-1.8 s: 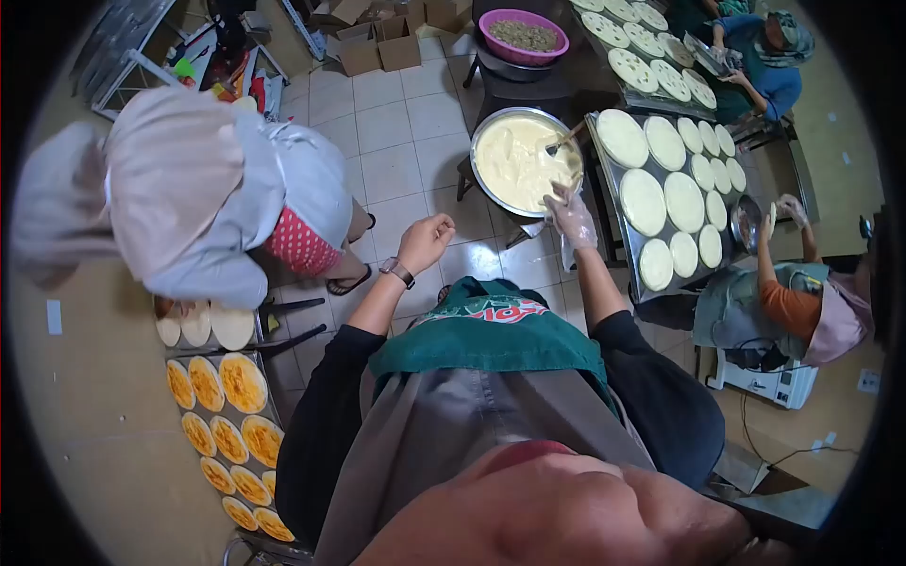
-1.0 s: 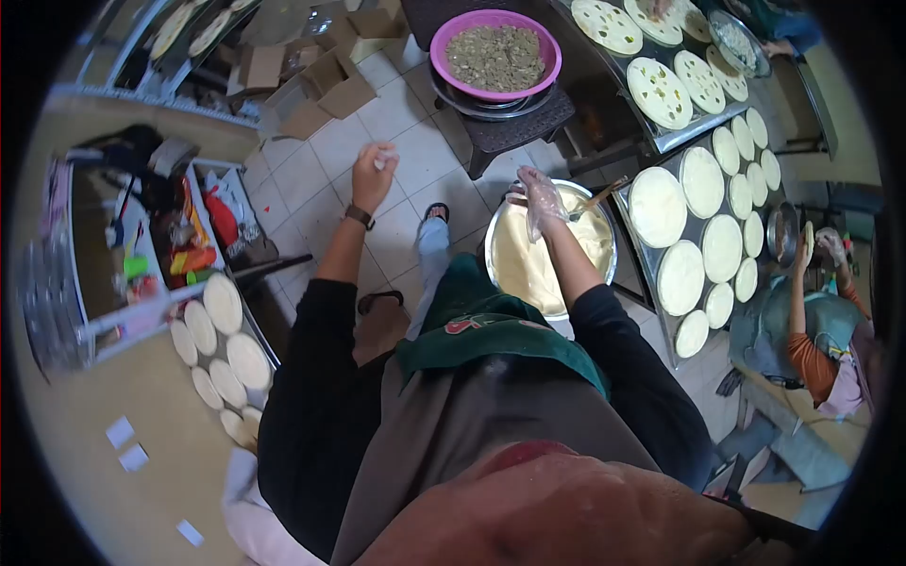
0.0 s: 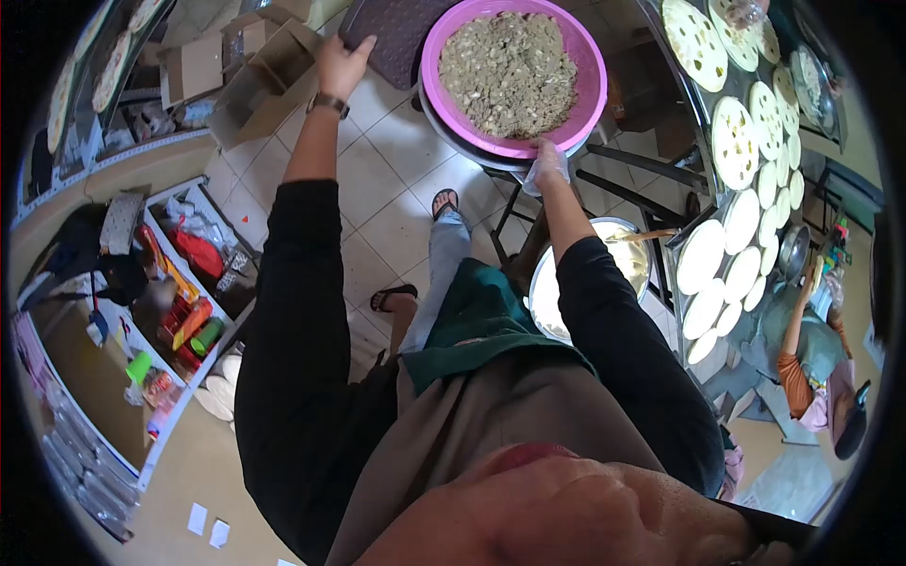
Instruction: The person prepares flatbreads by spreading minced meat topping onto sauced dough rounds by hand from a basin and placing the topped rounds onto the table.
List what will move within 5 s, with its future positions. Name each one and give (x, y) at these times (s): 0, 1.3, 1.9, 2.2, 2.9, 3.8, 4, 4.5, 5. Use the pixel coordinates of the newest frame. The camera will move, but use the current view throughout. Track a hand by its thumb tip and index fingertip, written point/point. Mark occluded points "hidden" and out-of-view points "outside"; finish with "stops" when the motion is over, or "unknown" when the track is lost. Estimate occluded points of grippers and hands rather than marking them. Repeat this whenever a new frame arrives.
pink basin of minced meat nested in a metal bowl: (512, 76) (409, 234) (425, 280) (428, 277) (430, 282) (440, 286) (447, 300) (453, 307) (455, 357)
dark brown plastic chair: (413, 54) (386, 264) (418, 281) (414, 289) (409, 288) (413, 298) (424, 303) (439, 309) (444, 335)
left hand: (373, 38)/(357, 32) (387, 407)/(384, 401) (447, 418)/(440, 410) (435, 432)/(434, 424) (436, 425)/(437, 422) (455, 428)/(457, 425) (465, 430)/(465, 426) (479, 439)/(480, 437) (489, 460)/(490, 457)
right hand: (533, 137)/(529, 140) (461, 270)/(463, 268) (481, 306)/(480, 305) (476, 309)/(474, 308) (473, 315)/(471, 307) (484, 309)/(483, 307) (487, 317)/(486, 319) (492, 322)/(491, 321) (491, 368)/(490, 362)

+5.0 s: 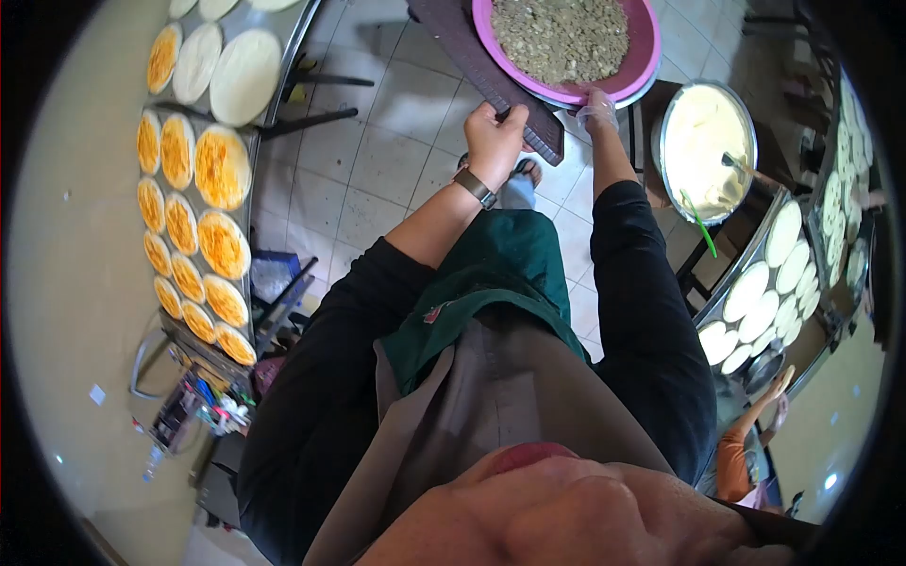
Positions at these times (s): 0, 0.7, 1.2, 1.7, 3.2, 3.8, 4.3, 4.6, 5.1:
pink basin of minced meat nested in a metal bowl: (565, 38) (462, 146) (374, 273) (340, 312) (313, 362) stops
dark brown plastic chair: (488, 71) (368, 276) (324, 370) (312, 411) (311, 427) (310, 428) (309, 430) stops
left hand: (523, 106)/(525, 107) (393, 297)/(393, 299) (342, 387)/(343, 382) (323, 425)/(326, 426) (310, 433)/(317, 436) stops
right hand: (584, 85)/(580, 86) (478, 203)/(467, 198) (397, 310)/(393, 305) (373, 347)/(374, 342) (314, 372)/(311, 365) (312, 371)/(315, 369) (322, 362)/(308, 358) (318, 361)/(317, 356) (314, 382)/(310, 379)

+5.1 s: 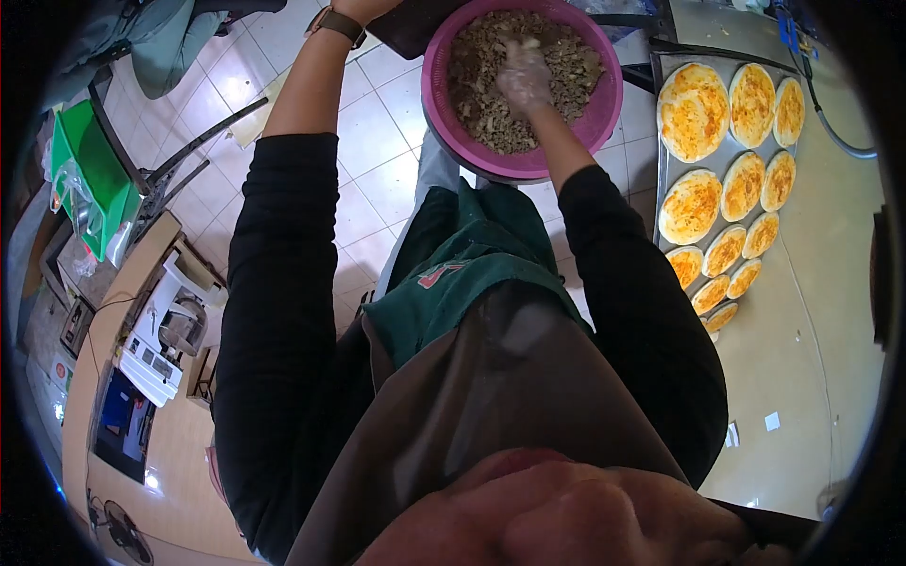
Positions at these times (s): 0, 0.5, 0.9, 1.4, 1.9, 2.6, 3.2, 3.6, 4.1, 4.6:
dark brown plastic chair: (416, 24) (406, 30) (405, 32) (404, 33) (410, 30) (416, 31) (409, 39) stops
right hand: (498, 63)/(505, 46) (526, 111)/(529, 102) (496, 40)/(515, 31) (509, 79)/(505, 54) (533, 109)/(521, 98) (509, 118)/(529, 100) (533, 92)/(526, 93) (548, 94)/(547, 87) (497, 113)/(536, 96) (520, 102)/(530, 103)

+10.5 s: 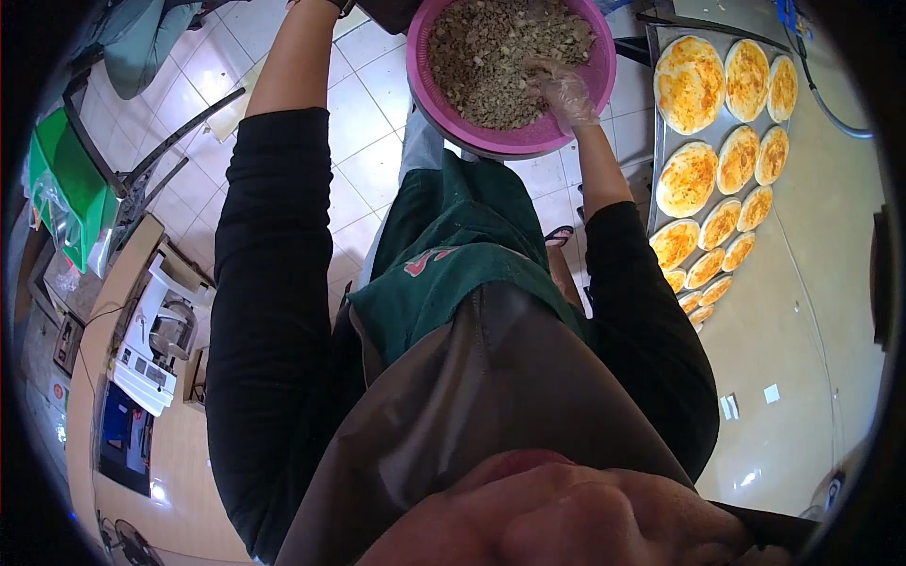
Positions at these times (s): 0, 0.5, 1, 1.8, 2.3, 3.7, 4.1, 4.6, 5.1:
dark brown plastic chair: hidden hidden (394, 8) (394, 1) (394, 0) outside outside stops

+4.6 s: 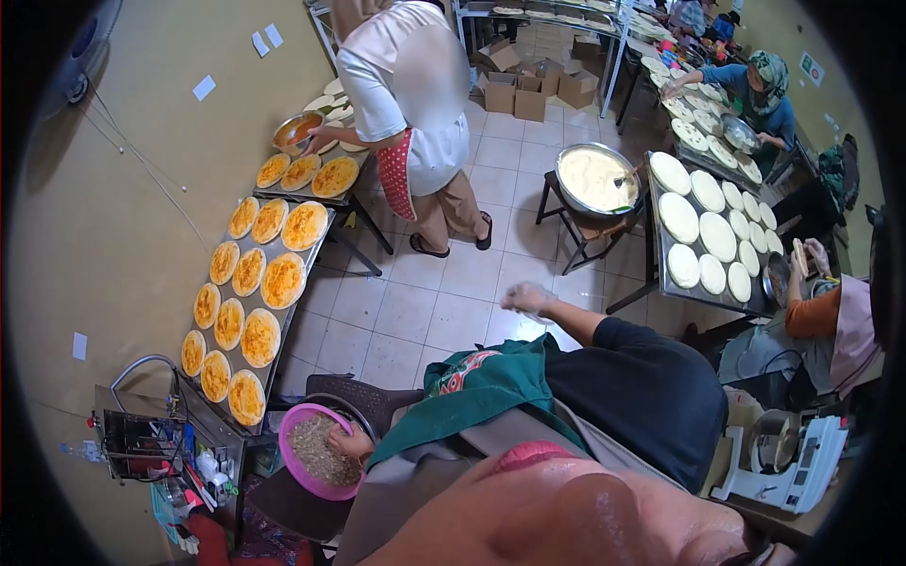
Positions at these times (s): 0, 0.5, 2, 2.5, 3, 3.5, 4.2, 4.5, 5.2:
large sauced dough round: (246, 398) (246, 398) (240, 399) (310, 475) (359, 488) (331, 468) (325, 458) hidden hidden
left hand: (347, 420)/(336, 425) (316, 426)/(314, 422) (238, 418)/(233, 405) (320, 496)/(308, 484) (370, 508)/(355, 497) (336, 490)/(322, 477) (327, 483)/(314, 469) unknown
right hand: (503, 306)/(509, 306) (548, 327)/(551, 324) (289, 318)/(295, 318) (299, 427)/(300, 427) (332, 440)/(327, 435) (288, 473)/(288, 473) (287, 468)/(288, 473) (293, 459)/(291, 468) (301, 470)/(293, 470)

